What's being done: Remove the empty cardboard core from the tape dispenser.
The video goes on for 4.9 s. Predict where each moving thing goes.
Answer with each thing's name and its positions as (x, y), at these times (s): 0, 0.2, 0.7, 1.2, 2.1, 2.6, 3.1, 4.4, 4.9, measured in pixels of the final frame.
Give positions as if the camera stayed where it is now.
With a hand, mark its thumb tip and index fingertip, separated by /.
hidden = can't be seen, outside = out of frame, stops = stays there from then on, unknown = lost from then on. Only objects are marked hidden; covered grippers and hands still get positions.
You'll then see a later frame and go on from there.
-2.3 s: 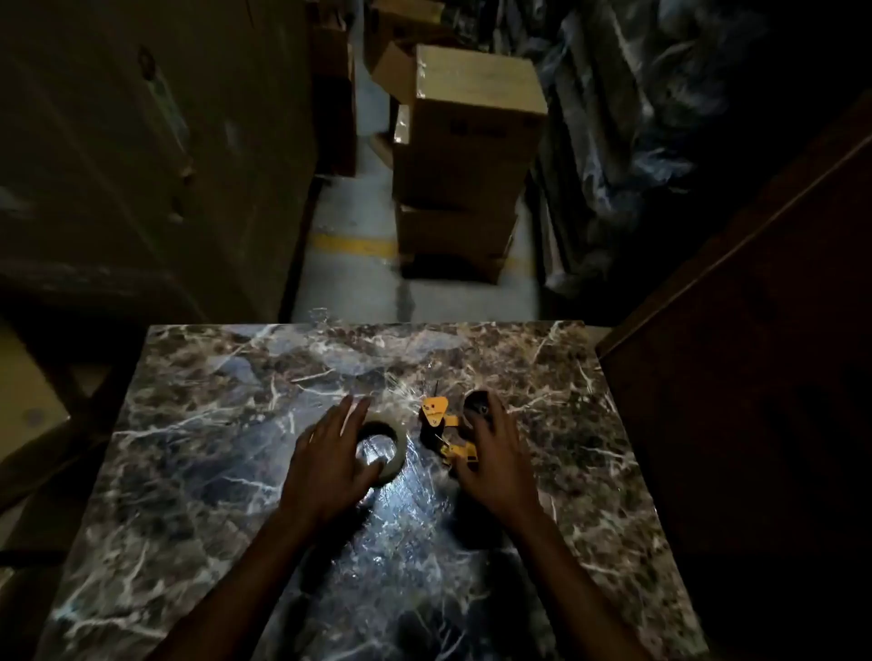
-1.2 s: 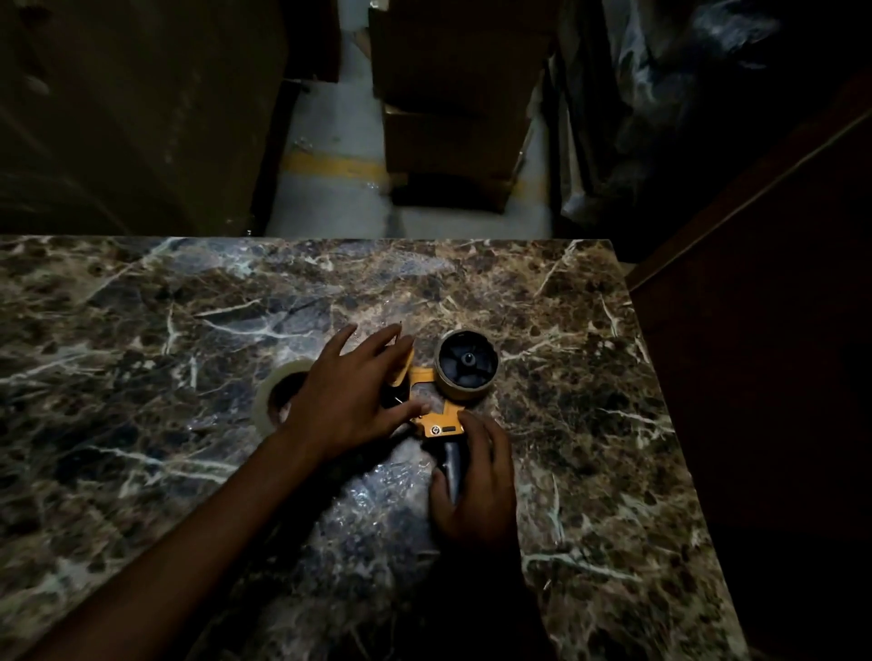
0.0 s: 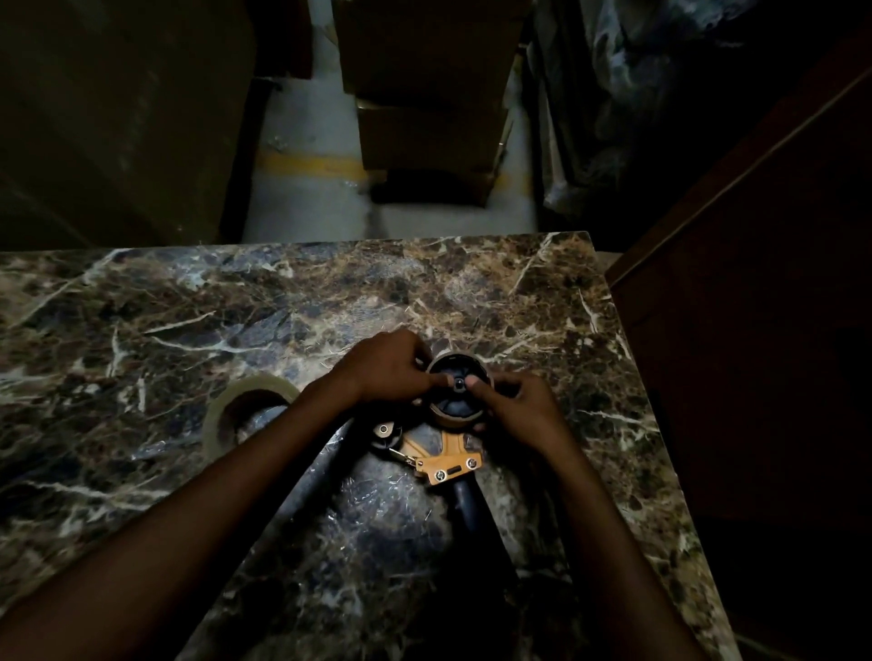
orange and black tape dispenser: (439, 446) (439, 444) (430, 454) (442, 478) (440, 491) (439, 493) stops
empty cardboard tape core: (458, 388) (457, 390) (440, 397) (435, 420) (432, 430) (430, 429) (430, 431) (436, 430) (440, 422)
left hand: (457, 377)/(432, 377) (453, 378)/(420, 386) (449, 387)/(424, 390) (434, 408)/(425, 406) (423, 414)/(402, 453) (420, 414)/(413, 427) (427, 416)/(406, 416) (442, 428)/(412, 420) (410, 419)/(404, 403)
right hand: (465, 380)/(466, 390) (464, 385)/(464, 391) (446, 393)/(466, 400) (439, 416)/(451, 417) (439, 434)/(451, 419) (437, 437)/(454, 429) (437, 426)/(469, 426) (436, 412)/(465, 416) (467, 410)/(467, 418)

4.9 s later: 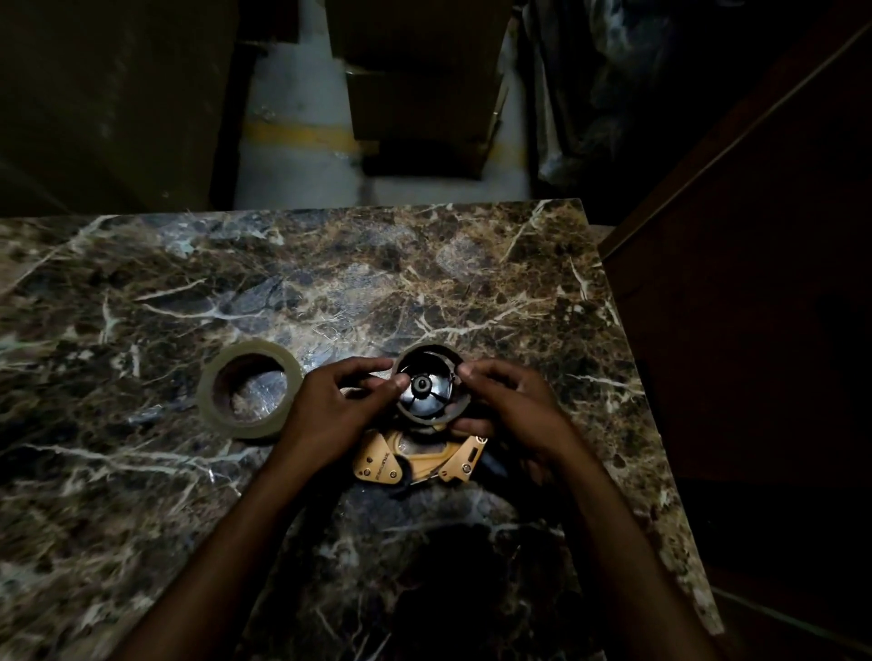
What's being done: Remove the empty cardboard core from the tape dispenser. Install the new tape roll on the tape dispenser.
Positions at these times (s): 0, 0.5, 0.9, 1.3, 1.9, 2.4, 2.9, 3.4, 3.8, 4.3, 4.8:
orange and black tape dispenser: (424, 451) (431, 446) (427, 446) (425, 450) (418, 462) (359, 505) (301, 528) stops
empty cardboard tape core: (431, 384) (504, 327) stops
full roll of clear tape: (251, 388) (251, 388) (251, 388) (251, 388) (251, 388) (251, 388) (251, 388) (254, 389) (264, 372) (267, 378) (322, 437)
left hand: (401, 380)/(395, 365) (405, 395)/(389, 363) (403, 396)/(385, 361) (403, 402)/(386, 363) (408, 467)/(394, 431) (340, 501)/(321, 469) (269, 483)/(251, 456) (229, 393)/(193, 369) (226, 390)/(189, 358) (227, 413)/(182, 367) (282, 452)/(254, 416)
right hand: (456, 372)/(457, 379) (528, 322)/(518, 335) (530, 336)/(546, 337) (490, 412)/(494, 394) (450, 471)/(454, 409) (370, 520)/(394, 439) (339, 483)/(359, 436) (267, 374)/(278, 352) (292, 354)/(280, 331) (297, 356)/(284, 319) (353, 400)/(346, 373)

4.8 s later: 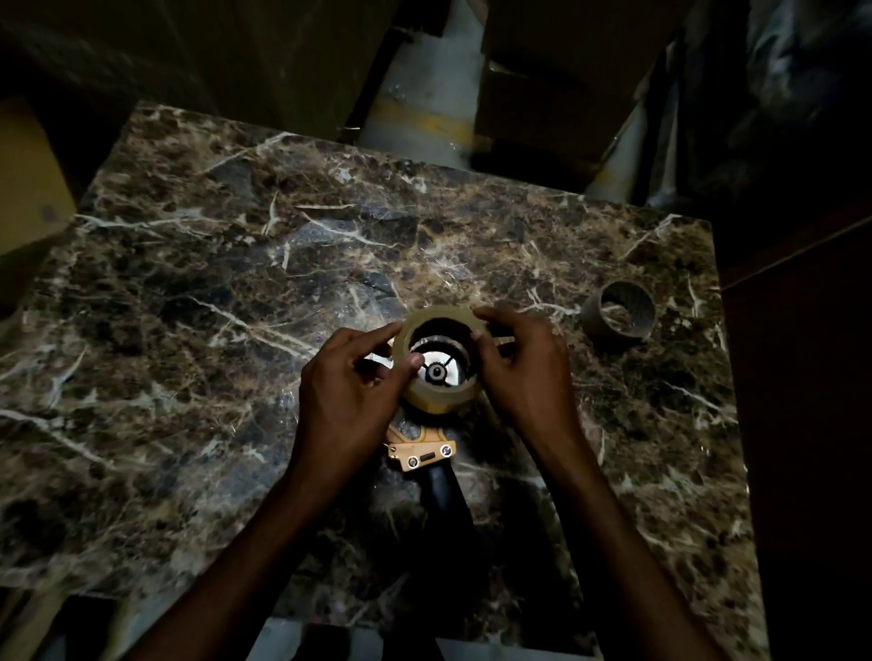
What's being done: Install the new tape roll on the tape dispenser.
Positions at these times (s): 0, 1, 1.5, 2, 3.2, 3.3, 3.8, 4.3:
full roll of clear tape: (441, 357) (440, 367) (439, 367) (438, 368) (439, 376) stops
left hand: (415, 354)/(400, 316) (415, 362)/(406, 329) (404, 362)/(399, 339) (400, 365)/(396, 334) (411, 373)/(404, 350) (410, 374)/(402, 349) (416, 374)/(403, 354) (408, 384)/(388, 338)
right hand: (482, 331)/(477, 308) (475, 347)/(472, 324) (471, 349)/(467, 331) (469, 351)/(467, 333) (465, 357)/(463, 344) (467, 356)/(465, 344) (467, 363)/(467, 354) (462, 370)/(473, 353)

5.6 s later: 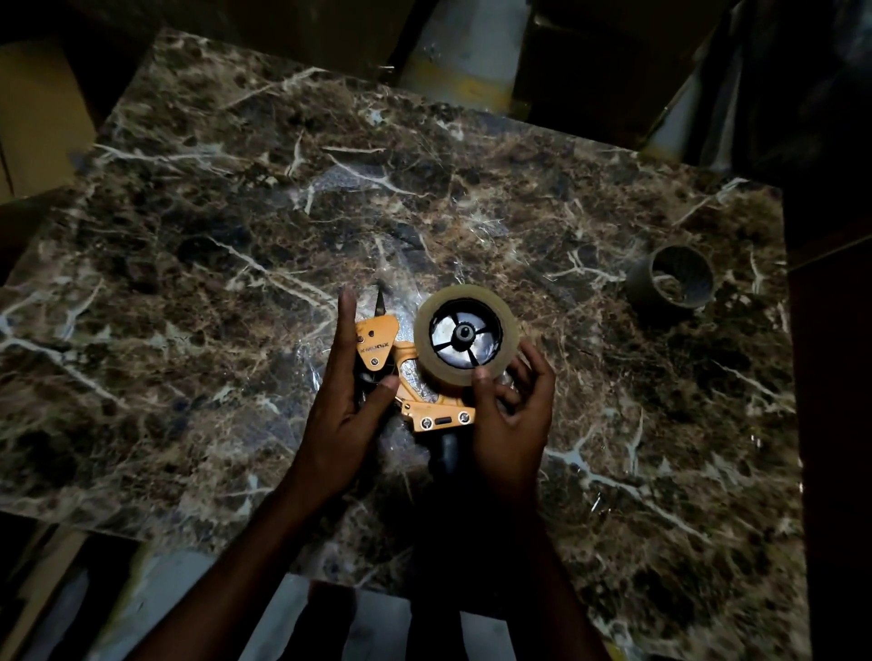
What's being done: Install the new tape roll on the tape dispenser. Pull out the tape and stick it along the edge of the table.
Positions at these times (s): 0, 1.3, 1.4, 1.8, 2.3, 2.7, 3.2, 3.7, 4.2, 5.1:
orange and black tape dispenser: (428, 384) (421, 389) (421, 389) (432, 372) (429, 353) stops
full roll of clear tape: (466, 335) (461, 337) (460, 338) (476, 321) (472, 311) stops
left hand: (392, 372)/(349, 293) (383, 410)/(343, 327) (383, 412)/(342, 327) (385, 382)/(353, 297) (398, 344)/(364, 256) (399, 337)/(365, 251) (391, 337)/(368, 268) (385, 338)/(367, 278) (385, 346)/(369, 287) (380, 368)/(384, 370)
right hand: (482, 370)/(523, 343) (474, 389)/(529, 340) (451, 414)/(522, 361) (401, 413)/(510, 366) (449, 334)/(523, 264) (483, 352)/(510, 257) (491, 350)/(515, 257) (489, 352)/(507, 258) (482, 355)/(509, 260) (443, 408)/(493, 358)

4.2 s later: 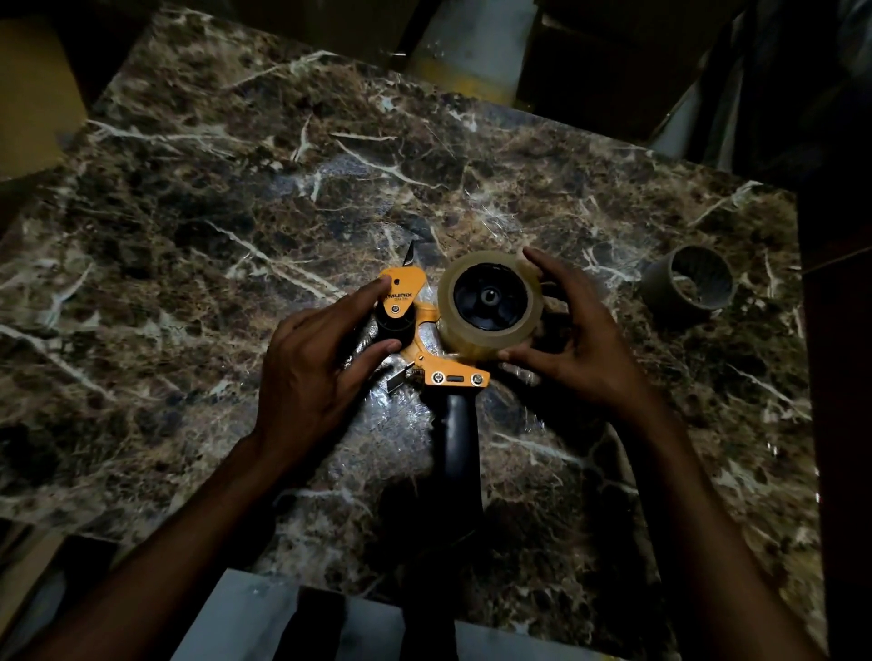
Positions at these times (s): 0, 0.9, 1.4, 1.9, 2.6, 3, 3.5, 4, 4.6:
left hand: (396, 341)/(380, 278) (389, 364)/(394, 367) (386, 368)/(382, 374) (360, 348)/(350, 367) (258, 368)/(242, 380) (230, 338)/(246, 334) (420, 409)/(393, 285) (408, 372)/(390, 256) (390, 350)/(376, 276)
right hand: (498, 353)/(527, 254) (457, 407)/(509, 356) (435, 388)/(443, 383) (440, 380)/(447, 379) (440, 379)/(448, 381) (440, 379)/(447, 387) (440, 377)/(446, 379) (437, 378)/(445, 372) (423, 393)/(416, 416)

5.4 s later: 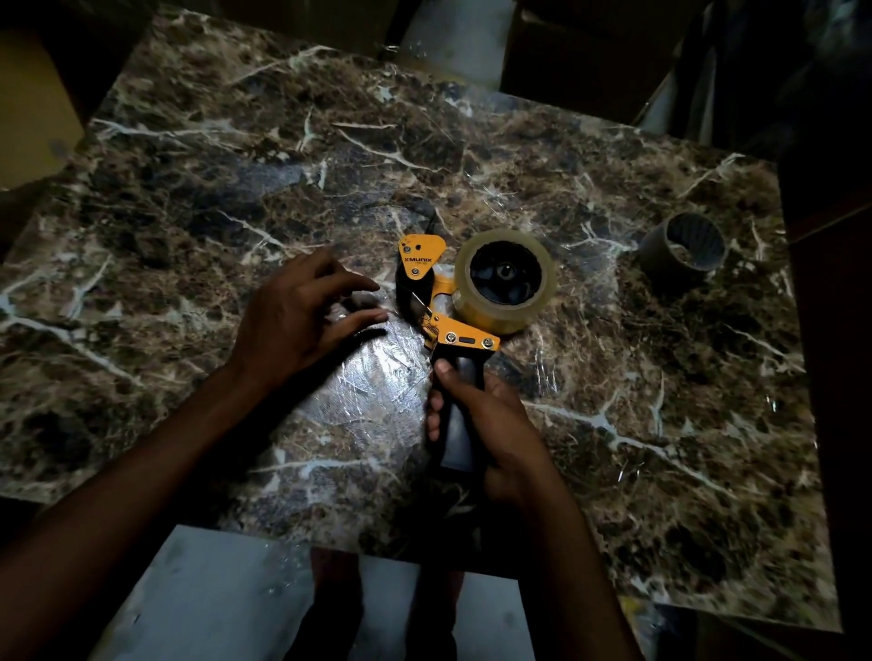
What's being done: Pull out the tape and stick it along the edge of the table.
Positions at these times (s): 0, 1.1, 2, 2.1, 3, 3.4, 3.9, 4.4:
orange and black tape dispenser: (455, 313) (450, 314) (444, 341) (459, 343) (507, 474) (502, 482) (503, 484) (566, 557)
full roll of clear tape: (504, 279) (503, 277) (491, 277) (506, 279) (545, 401) (537, 409) (524, 404) (590, 473)
left hand: (385, 311)/(373, 286) (375, 308)/(362, 290) (338, 385)/(353, 301) (336, 389)/(356, 304) (361, 389)/(373, 321) (408, 478)/(436, 397) (417, 510)/(449, 408) (447, 566)/(469, 433)
right hand: (430, 367)/(428, 380) (410, 373)/(431, 378) (428, 394)/(443, 416) (440, 395)/(455, 418) (519, 533)/(513, 512) (516, 552)/(502, 521) (490, 566)/(499, 543) (555, 638)/(614, 648)

